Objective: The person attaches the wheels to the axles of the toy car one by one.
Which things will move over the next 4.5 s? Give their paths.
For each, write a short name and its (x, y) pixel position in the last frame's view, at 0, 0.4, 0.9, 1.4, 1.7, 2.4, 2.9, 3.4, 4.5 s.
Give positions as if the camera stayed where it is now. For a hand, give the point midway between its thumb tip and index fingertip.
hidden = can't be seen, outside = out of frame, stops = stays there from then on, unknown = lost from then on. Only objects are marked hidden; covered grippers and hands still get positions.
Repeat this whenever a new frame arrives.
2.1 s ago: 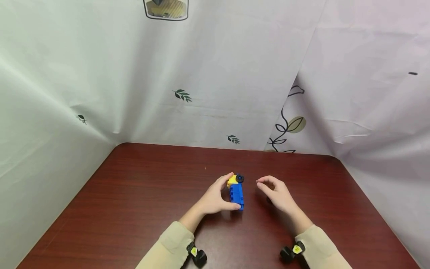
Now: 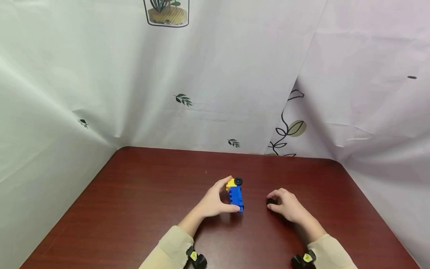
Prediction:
blue and yellow toy car: (235, 194) (235, 195) (236, 194) (234, 192) (231, 189) (230, 188) (230, 187) stops
black toy wheel: (271, 202) (267, 196) (265, 192) (262, 187) (259, 184) (254, 181) (251, 181) (245, 182) (238, 188)
left hand: (233, 193) (233, 193) (233, 192) (231, 190) (228, 188) (227, 186) (228, 185) stops
right hand: (266, 205) (263, 200) (261, 195) (257, 188) (255, 186) (252, 182) (250, 183) (245, 187) (235, 190)

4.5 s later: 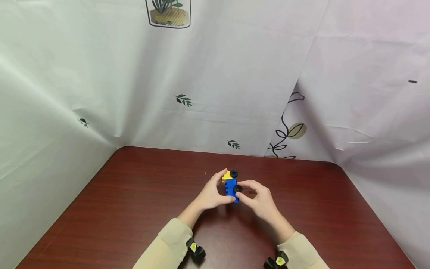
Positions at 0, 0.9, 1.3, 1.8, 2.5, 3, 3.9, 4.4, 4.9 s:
black toy wheel: (238, 189) (240, 192) (240, 192) (240, 192) (240, 192) (239, 187) (247, 178) (245, 177) hidden
right hand: (234, 191) (235, 188) (235, 187) (234, 188) (239, 189) (238, 202) (248, 187) stops

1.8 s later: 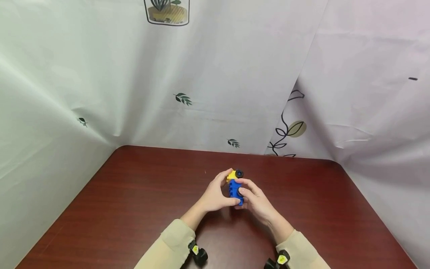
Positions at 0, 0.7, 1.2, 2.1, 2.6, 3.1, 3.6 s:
black toy wheel: (241, 191) (240, 191) (239, 186) (247, 177) (245, 176) hidden hidden
left hand: (233, 185) (233, 184) (230, 182) (226, 183) (223, 182) stops
right hand: (234, 187) (239, 188) (238, 201) (248, 186) stops

